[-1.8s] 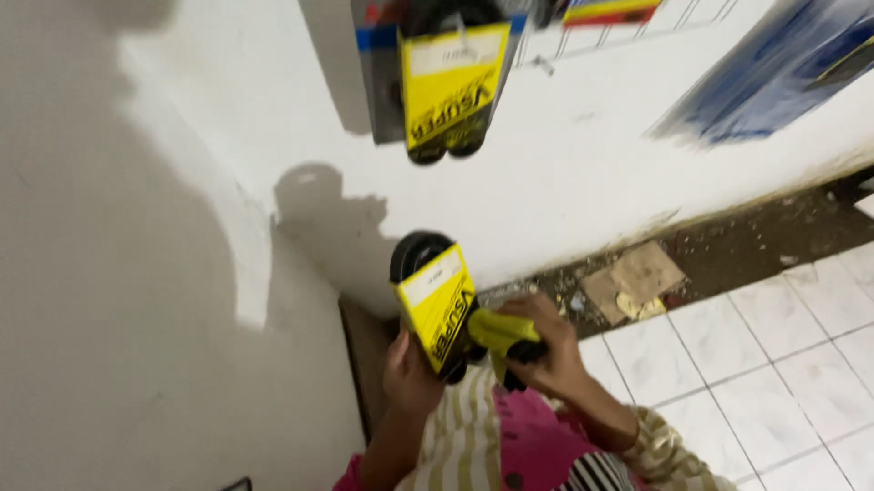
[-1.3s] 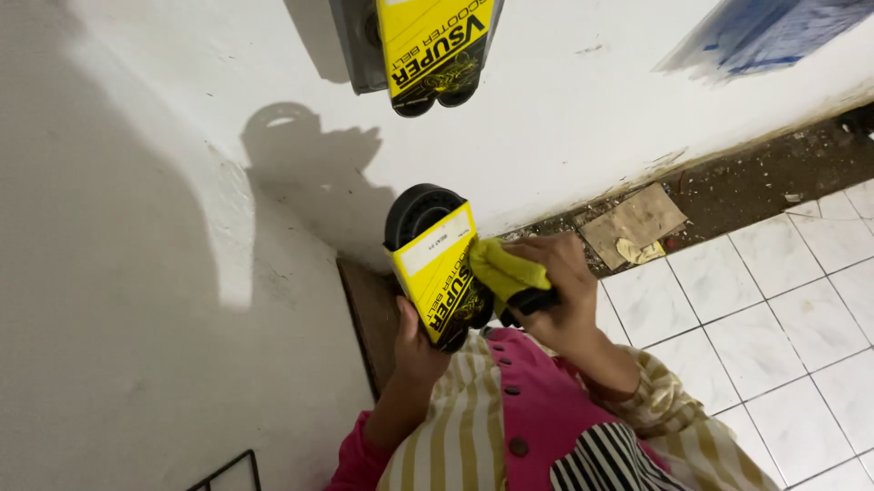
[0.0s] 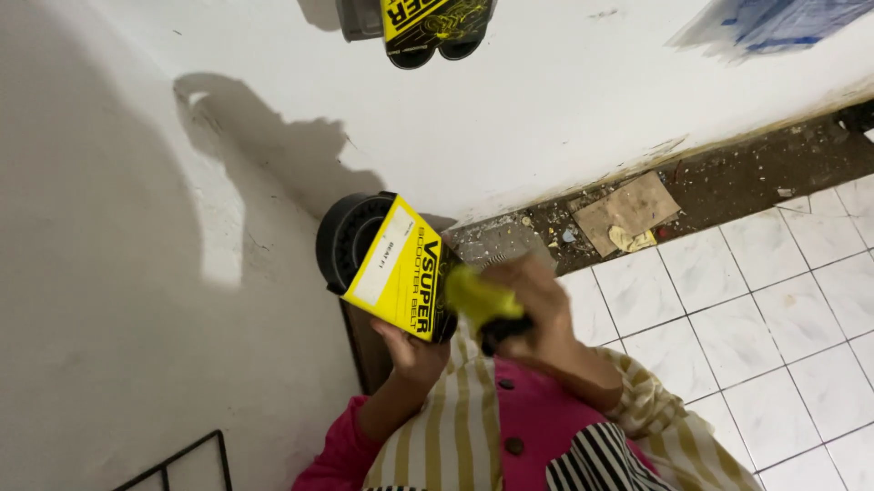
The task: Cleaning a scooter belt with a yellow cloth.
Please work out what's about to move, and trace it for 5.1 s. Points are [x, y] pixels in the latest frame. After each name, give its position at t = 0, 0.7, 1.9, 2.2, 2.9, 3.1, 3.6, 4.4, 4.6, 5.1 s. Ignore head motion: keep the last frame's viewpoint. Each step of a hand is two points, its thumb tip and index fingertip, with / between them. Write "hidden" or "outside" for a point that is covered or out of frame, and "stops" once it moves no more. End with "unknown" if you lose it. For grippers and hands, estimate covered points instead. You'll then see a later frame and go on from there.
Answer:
scooter belt in yellow sleeve: [392, 266] [420, 257] [431, 263] [426, 253] [431, 257] [438, 252] [445, 267] [451, 255] [448, 238] [460, 239]
yellow cloth with black edge: [483, 301] [512, 278] [510, 264] [463, 334] [479, 291] [477, 284] [497, 263] [493, 273] [482, 287] [466, 307]
left hand: [384, 327]/[402, 280] [451, 307]/[414, 283] [452, 315]/[424, 288] [391, 302]/[432, 275] [400, 305]/[425, 279] [444, 317]/[424, 286] [418, 304]/[428, 266] [433, 308]/[439, 268] [429, 308]/[442, 271] [444, 304]/[455, 265]
right hand: [479, 321]/[480, 285] [503, 332]/[487, 273] [517, 340]/[487, 264] [467, 370]/[446, 339] [478, 338]/[463, 286] [446, 297]/[462, 279] [497, 317]/[485, 259] [522, 349]/[476, 272] [490, 351]/[461, 283] [492, 364]/[456, 305]

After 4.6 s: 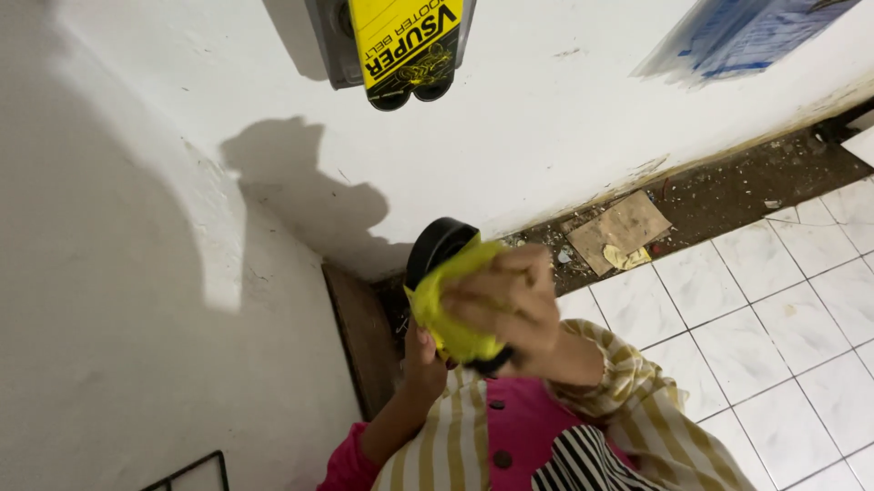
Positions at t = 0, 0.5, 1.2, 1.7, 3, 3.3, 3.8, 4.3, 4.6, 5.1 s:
scooter belt in yellow sleeve: [437, 267] [447, 267] [453, 292] [453, 295] [453, 296] [429, 290] [447, 273] [439, 279] [433, 274] [432, 271]
yellow cloth with black edge: [460, 306] [447, 326] [498, 259] [506, 257] [513, 256] [492, 278] [458, 327] [478, 295] [456, 347] [460, 347]
left hand: [421, 335]/[433, 299] [434, 330]/[444, 292] [438, 327]/[437, 289] [448, 334]/[444, 291] [430, 330]/[439, 288] [403, 334]/[410, 297] [427, 333]/[431, 291] [443, 333]/[424, 295] [454, 341]/[419, 297] [399, 321]/[424, 284]
right hand: [469, 364]/[442, 304] [472, 378]/[438, 325] [484, 288]/[484, 236] [484, 267]/[493, 228] [491, 251]/[507, 226] [479, 280]/[484, 252] [467, 371]/[450, 309] [480, 318]/[476, 277] [458, 360]/[448, 329] [463, 366]/[455, 324]

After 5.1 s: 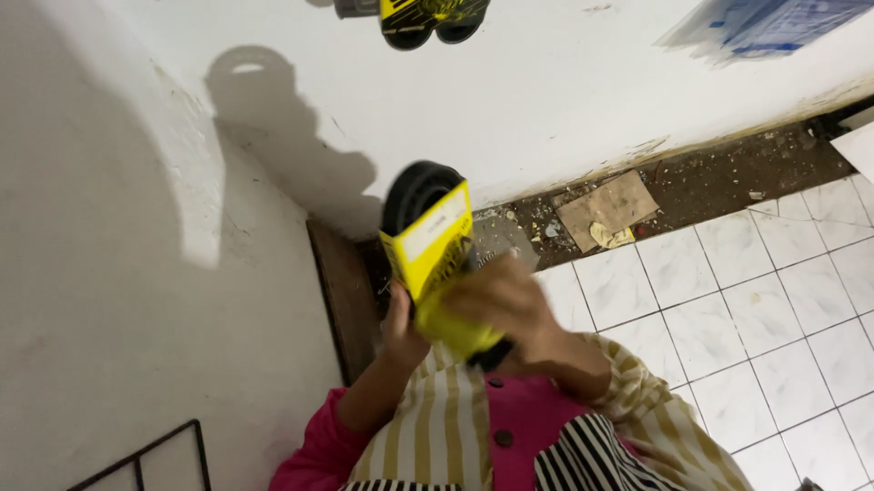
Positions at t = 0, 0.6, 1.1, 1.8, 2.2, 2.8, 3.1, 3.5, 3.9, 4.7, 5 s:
scooter belt in yellow sleeve: [429, 240] [404, 243] [382, 251] [382, 259] [378, 260] [374, 259] [375, 269] [371, 265] [395, 258] [400, 251] [410, 247]
yellow cloth with black edge: [460, 325] [454, 340] [452, 345] [482, 275] [475, 299] [461, 324] [486, 268] [470, 306] [486, 268] [470, 305] [454, 336]
left hand: [392, 291]/[419, 253] [375, 293]/[409, 267] [383, 298]/[396, 276] [362, 310]/[377, 270] [356, 314]/[376, 267] [364, 304]/[371, 262] [348, 319]/[372, 265] [358, 315]/[379, 276] [371, 313]/[391, 270] [377, 304]/[402, 272] [387, 313]/[422, 276]
right hand: [464, 345]/[456, 300] [467, 348]/[446, 309] [453, 367]/[438, 319] [474, 287]/[472, 259] [461, 304]/[460, 278] [450, 341]/[444, 301] [480, 277]/[476, 243] [455, 323]/[458, 284] [475, 284]/[476, 253] [473, 324]/[462, 292] [469, 363]/[444, 317]

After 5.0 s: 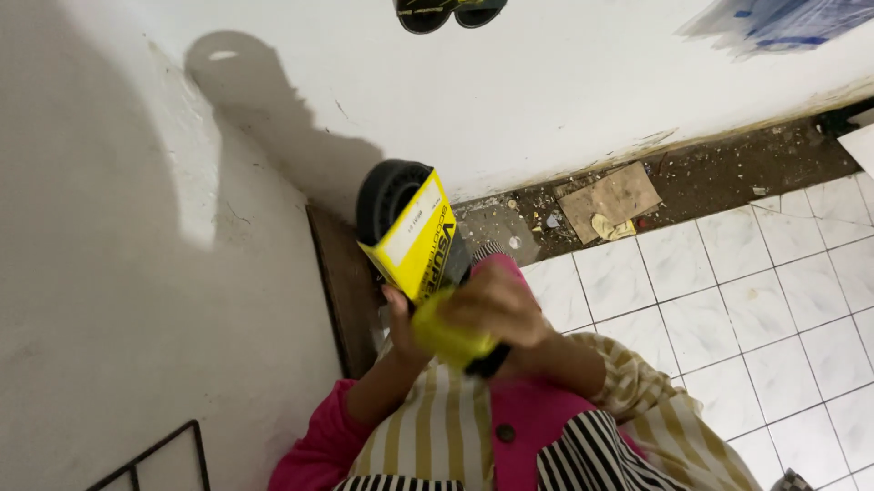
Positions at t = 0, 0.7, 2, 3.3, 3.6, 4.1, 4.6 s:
scooter belt in yellow sleeve: [412, 237] [425, 233] [444, 259] [449, 259] [450, 244] [485, 274] [431, 242]
yellow cloth with black edge: [456, 333] [458, 325] [518, 228] [508, 245] [495, 270] [559, 170] [491, 299]
left hand: [387, 304]/[424, 267] [390, 293]/[427, 263] [413, 302]/[425, 261] [425, 294]/[439, 254] [444, 304]/[451, 259] [437, 309]/[448, 274] [407, 273]/[430, 253]
right hand: [471, 361]/[446, 312] [460, 346]/[456, 302] [499, 255]/[511, 202] [509, 295]/[505, 237] [487, 322]/[483, 247] [542, 180]/[556, 152] [481, 313]/[479, 278]

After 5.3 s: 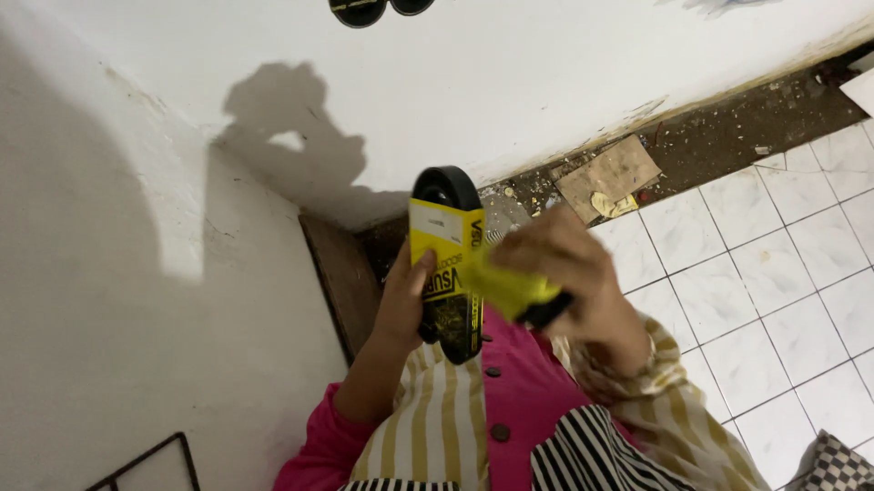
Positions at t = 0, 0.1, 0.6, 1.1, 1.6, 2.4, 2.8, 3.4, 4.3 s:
scooter belt in yellow sleeve: [448, 263] [458, 274] [470, 308] [511, 412] [506, 404] [495, 336] [497, 349] [513, 372] [496, 351]
yellow cloth with black edge: [515, 285] [526, 227] [562, 310] [550, 331] [641, 396] [620, 369] [627, 355] [634, 337] [621, 312]
left hand: [426, 261]/[428, 231] [439, 267]/[438, 238] [452, 305]/[461, 264] [483, 399]/[508, 355] [484, 399]/[519, 344] [468, 334]/[484, 280] [477, 347]/[493, 288] [494, 366]/[517, 312] [474, 348]/[494, 293]
right hand: [516, 318]/[499, 256] [520, 279]/[514, 206] [538, 330]/[547, 296] [544, 355]/[518, 334] [630, 417]/[623, 421] [594, 384]/[593, 374] [621, 368]/[598, 342] [622, 375]/[605, 341] [601, 334]/[587, 301]

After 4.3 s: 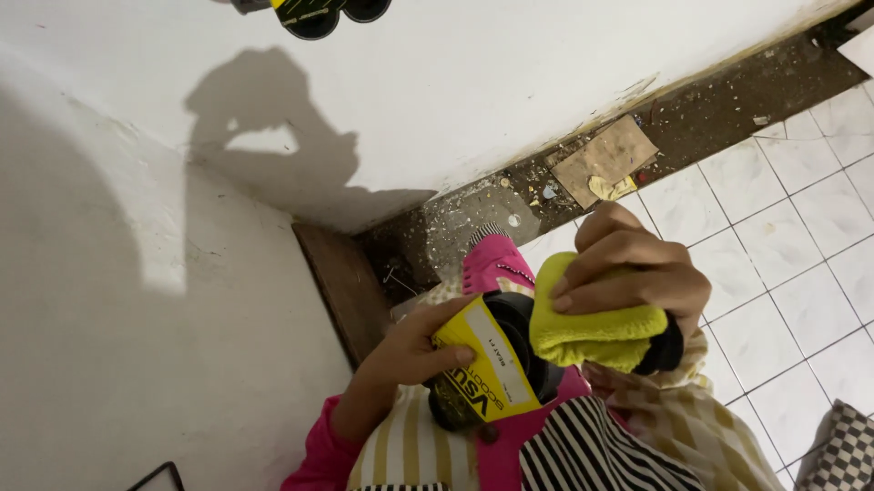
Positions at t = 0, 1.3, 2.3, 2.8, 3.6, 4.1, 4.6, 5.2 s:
scooter belt in yellow sleeve: [489, 360] [478, 333] [412, 268] [413, 264] [426, 270] [437, 274] [400, 255] [486, 320]
yellow cloth with black edge: [598, 321] [567, 313] [467, 305] [473, 321] [493, 296] [509, 266] [473, 367] [548, 203]
left hand: [466, 359]/[483, 301] [463, 323]/[471, 288] [391, 269]/[392, 242] [390, 263]/[397, 239] [402, 261]/[404, 236] [423, 268]/[415, 234] [374, 257]/[382, 239] [464, 299]/[472, 276]
right hand: [580, 345]/[565, 311] [582, 339]/[553, 331] [486, 333]/[456, 282] [474, 347]/[453, 301] [504, 328]/[473, 276] [506, 301]/[488, 245] [477, 380]/[450, 350] [529, 206]/[540, 175]

